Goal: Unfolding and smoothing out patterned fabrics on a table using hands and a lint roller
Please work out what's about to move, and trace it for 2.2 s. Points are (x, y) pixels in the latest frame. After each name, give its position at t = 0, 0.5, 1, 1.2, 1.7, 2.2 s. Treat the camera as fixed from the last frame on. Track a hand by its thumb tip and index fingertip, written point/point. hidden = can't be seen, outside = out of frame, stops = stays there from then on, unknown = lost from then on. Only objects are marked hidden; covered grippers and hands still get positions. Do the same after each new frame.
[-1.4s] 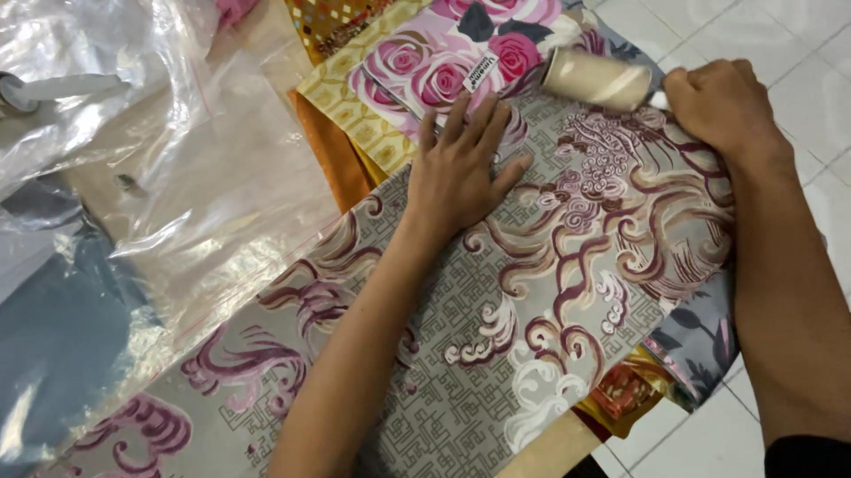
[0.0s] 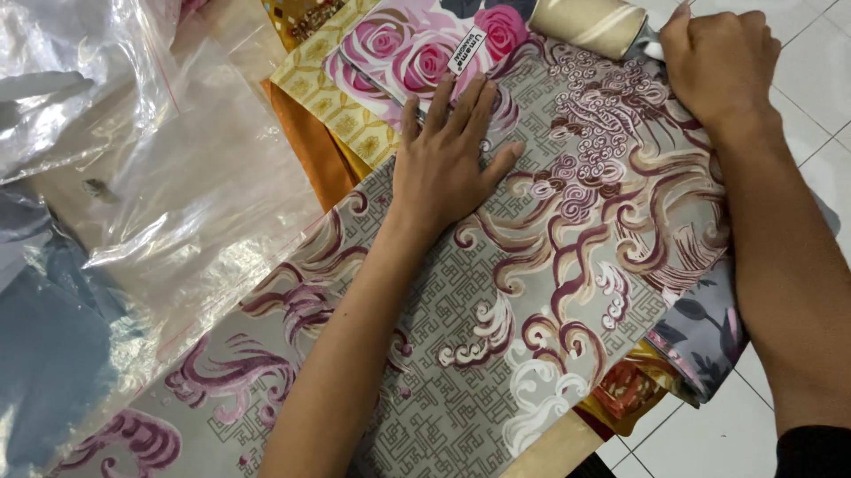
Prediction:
lint roller with beige roll and white handle: (596, 25) (609, 94) (615, 28) (611, 80) (606, 25) (609, 56)
right hand: (676, 11)/(688, 45) (679, 69)/(704, 99) (686, 23)/(690, 77) (681, 61)/(663, 62) outside/(670, 78) (677, 40)/(694, 96)

